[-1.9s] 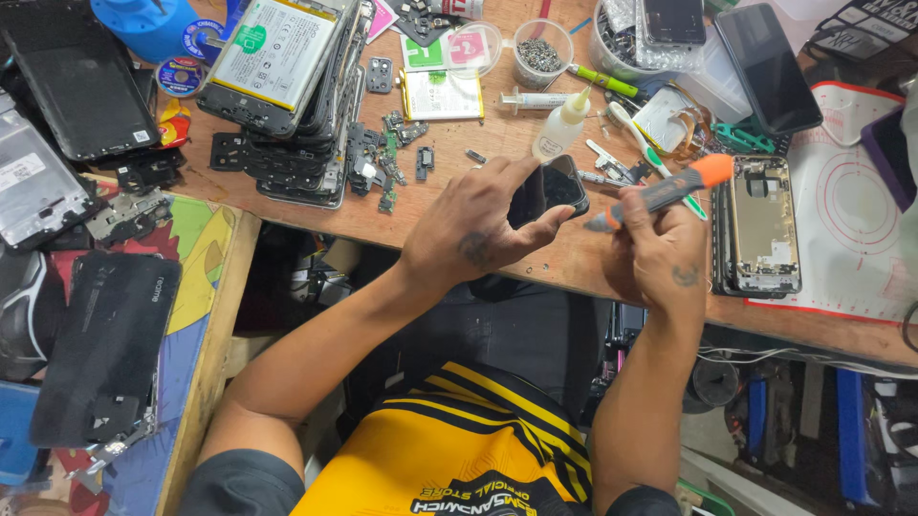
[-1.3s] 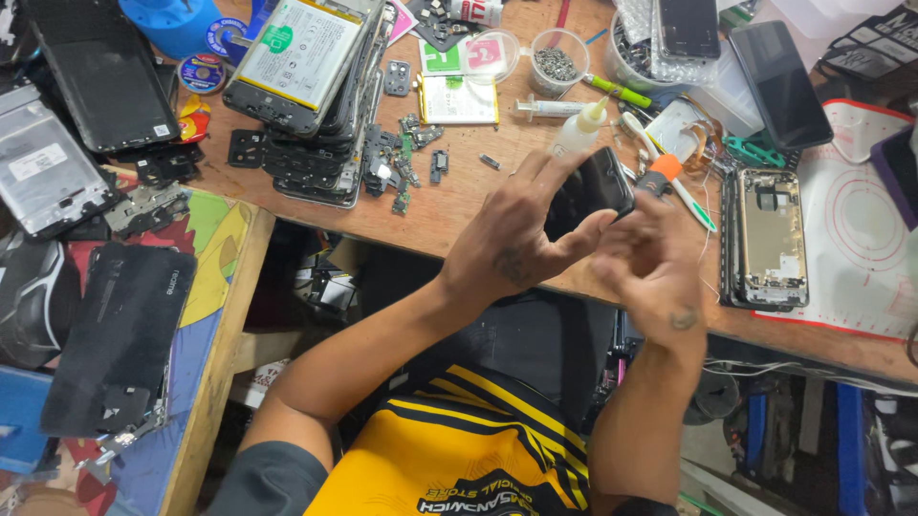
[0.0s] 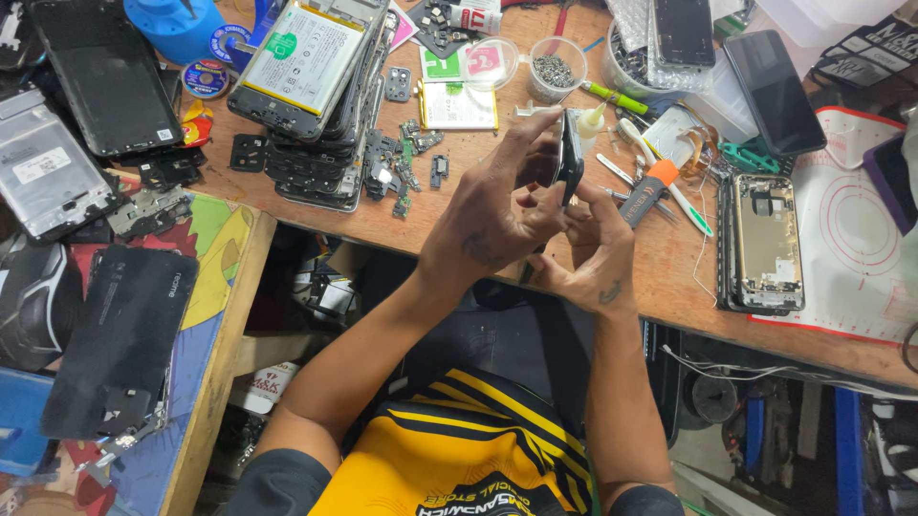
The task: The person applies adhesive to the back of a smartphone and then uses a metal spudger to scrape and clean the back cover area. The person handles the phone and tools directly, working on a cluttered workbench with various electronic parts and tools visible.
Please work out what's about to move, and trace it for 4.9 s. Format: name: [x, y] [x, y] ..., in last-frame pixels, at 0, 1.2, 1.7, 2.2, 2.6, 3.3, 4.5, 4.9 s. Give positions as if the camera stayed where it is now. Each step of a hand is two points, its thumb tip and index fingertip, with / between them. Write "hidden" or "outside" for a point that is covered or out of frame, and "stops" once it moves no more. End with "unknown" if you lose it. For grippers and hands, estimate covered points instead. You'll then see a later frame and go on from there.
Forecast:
smartphone body (frame): [569, 158] [576, 198] [589, 220] [576, 235] [567, 234] [586, 213] [625, 231] [588, 227]
dark phone screen panel: [559, 152] [570, 196] [584, 217] [572, 231] [557, 218] [515, 191] [437, 189] [411, 189]
left hand: [559, 187]/[553, 103] [559, 223]/[593, 127] [573, 234]/[600, 141] [572, 224]/[591, 154] [552, 205]/[576, 152] [536, 252]/[536, 146] [490, 238]/[487, 179] [466, 225]/[450, 157]
right hand: [528, 260]/[562, 177] [530, 251]/[575, 160] [538, 265]/[586, 173] [525, 283]/[580, 188] [520, 279]/[582, 185] [560, 254]/[607, 175] [633, 266]/[686, 191] [588, 264]/[665, 196]

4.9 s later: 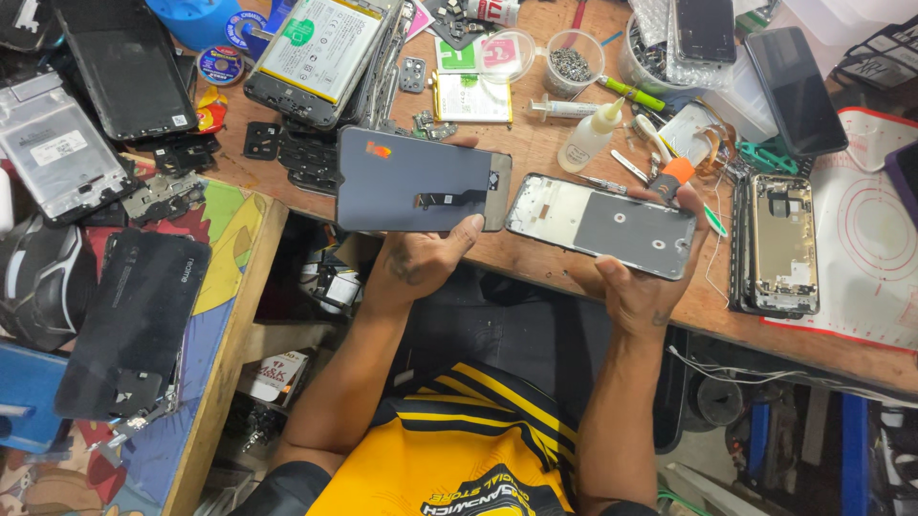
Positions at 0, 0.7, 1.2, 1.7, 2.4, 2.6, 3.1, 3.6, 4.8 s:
smartphone body (frame): [601, 225] [578, 218] [557, 220] [458, 188] [427, 204] [468, 205] [549, 204] [563, 221] [551, 214]
dark phone screen panel: [422, 183] [383, 189] [444, 190] [527, 219] [773, 378] [766, 474] outside hidden hidden
thin metal spudger (tweezers): [631, 169] [631, 169] [631, 169] [631, 169] [631, 169] [631, 169] [631, 169] [631, 169] [629, 218]
left hand: [476, 221]/[462, 152] [441, 217]/[443, 158] [492, 247]/[488, 215] [561, 286]/[585, 242] [376, 220]/[357, 181] [436, 229]/[420, 168] [523, 238]/[527, 161] [541, 263]/[532, 185] [521, 257]/[513, 176]
right hand: [599, 262]/[679, 195] [567, 251]/[642, 197] [561, 271]/[637, 210] [571, 269]/[571, 230] [763, 370]/[771, 373] [752, 453]/[761, 460] [739, 515]/outside [731, 268]/[740, 260] [612, 217]/[629, 207]

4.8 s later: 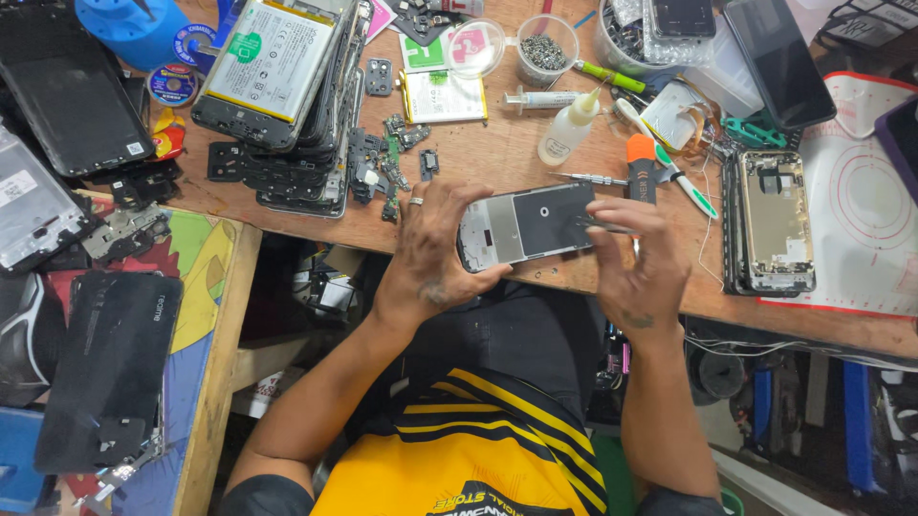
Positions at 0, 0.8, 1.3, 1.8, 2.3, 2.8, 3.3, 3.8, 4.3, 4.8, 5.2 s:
smartphone body (frame): [528, 225] [496, 213] [495, 202] [496, 186] [498, 189] [492, 204] [492, 208] [490, 212] [480, 198] stops
thin metal spudger (tweezers): [608, 226] [559, 248] [565, 257] [589, 294] [583, 313] [583, 313] [582, 314] [620, 300] [633, 299] stops
left hand: [502, 270]/[485, 188] [499, 291]/[441, 219] [492, 284]/[475, 231] [527, 270]/[519, 233] [533, 266]/[529, 231] [547, 274]/[532, 241] [548, 275]/[531, 247] [548, 277]/[529, 251] [561, 252]/[560, 243] stops
right hand: [591, 225]/[608, 214] [552, 231]/[544, 218] [576, 238]/[567, 197] [581, 273]/[576, 251] [571, 279]/[581, 280] [572, 278]/[581, 277] [574, 272]/[583, 280] [602, 274]/[609, 257] [613, 270]/[609, 252] stops

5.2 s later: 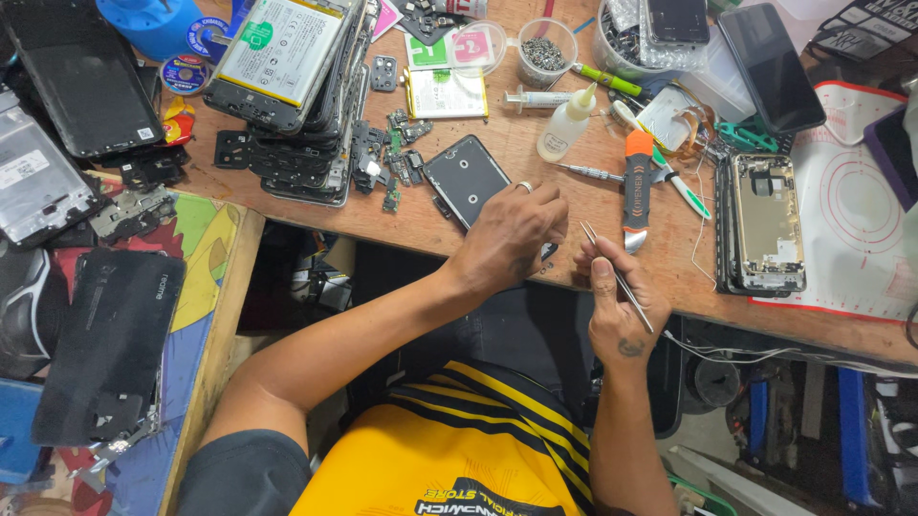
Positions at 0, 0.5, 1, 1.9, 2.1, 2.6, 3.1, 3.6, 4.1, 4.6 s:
thin metal spudger (tweezers): [618, 278] [623, 264] [618, 276] [599, 286] [591, 293] [588, 293] [587, 294] [583, 284] [589, 293] [605, 290]
left hand: [553, 240]/[552, 230] [549, 239]/[547, 223] [547, 230]/[543, 217] [549, 241]/[529, 216] [544, 266]/[526, 208] [529, 267]/[527, 220] [526, 266]/[526, 219] [524, 268]/[528, 221] [525, 272]/[529, 229] [545, 244]/[545, 241]
right hand: [600, 259]/[598, 240] [611, 247]/[603, 226] [604, 257]/[598, 247] [580, 265]/[581, 255] [577, 271]/[579, 261] [575, 272]/[576, 264] [572, 270]/[573, 264] [563, 254]/[564, 246] [577, 272]/[576, 266] [590, 272]/[587, 264]

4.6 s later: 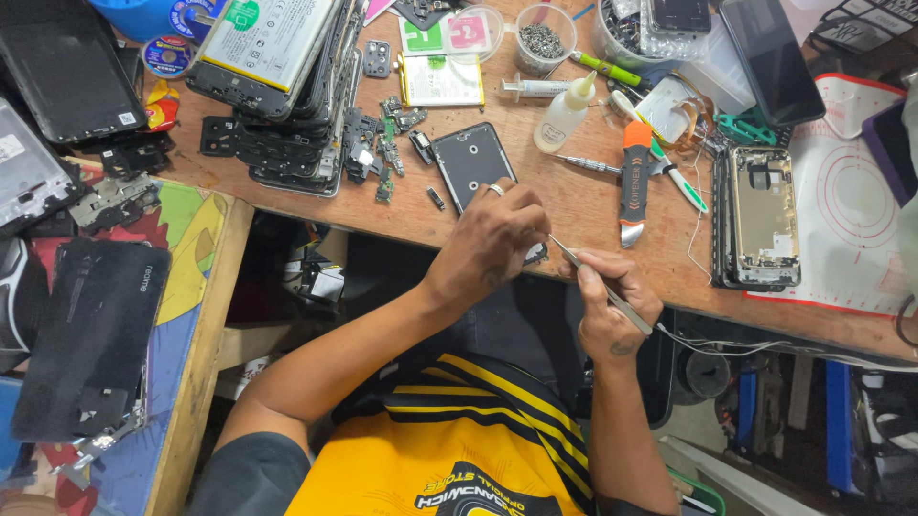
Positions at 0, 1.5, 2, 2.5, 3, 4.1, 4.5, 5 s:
smartphone body (frame): [483, 178] [486, 197] [491, 197] stops
thin metal spudger (tweezers): [602, 285] [577, 289] [576, 288] [576, 280] [594, 276] [583, 286] stops
left hand: [543, 238]/[544, 235] [534, 266]/[514, 201] [530, 267]/[517, 206] [532, 270]/[514, 216] [530, 257]/[516, 214] [534, 244]/[525, 199] stops
right hand: [587, 266]/[585, 259] [564, 264]/[563, 260] [562, 262]/[563, 258] [560, 250]/[561, 242] [574, 253]/[572, 244] [568, 257]/[568, 253] stops

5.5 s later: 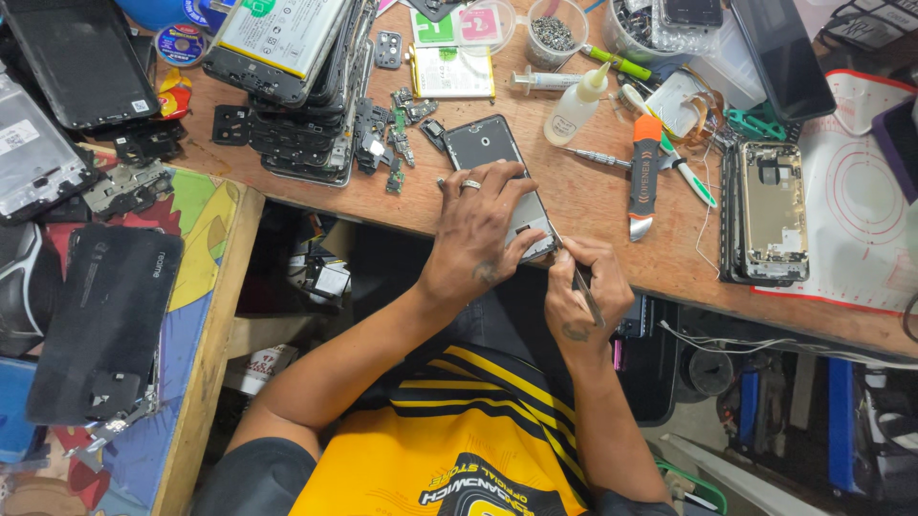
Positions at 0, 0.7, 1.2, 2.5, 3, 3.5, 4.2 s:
smartphone body (frame): [501, 186] [501, 185] [500, 185] [510, 196] [525, 194] [525, 189] [523, 186]
thin metal spudger (tweezers): [581, 282] [586, 280] [595, 252] [581, 281] [594, 285] [599, 286] [612, 279]
left hand: [541, 238]/[533, 186] [540, 238]/[530, 175] [543, 239]/[533, 172] [495, 158]/[494, 109] [540, 207]/[547, 165] [549, 218]/[548, 168] [554, 231]/[570, 202]
right hand: [566, 251]/[568, 244] [572, 251]/[572, 243] [574, 228]/[572, 220] [565, 251]/[569, 242] [580, 257]/[586, 247] [585, 253]/[588, 245] [598, 257]/[595, 249]

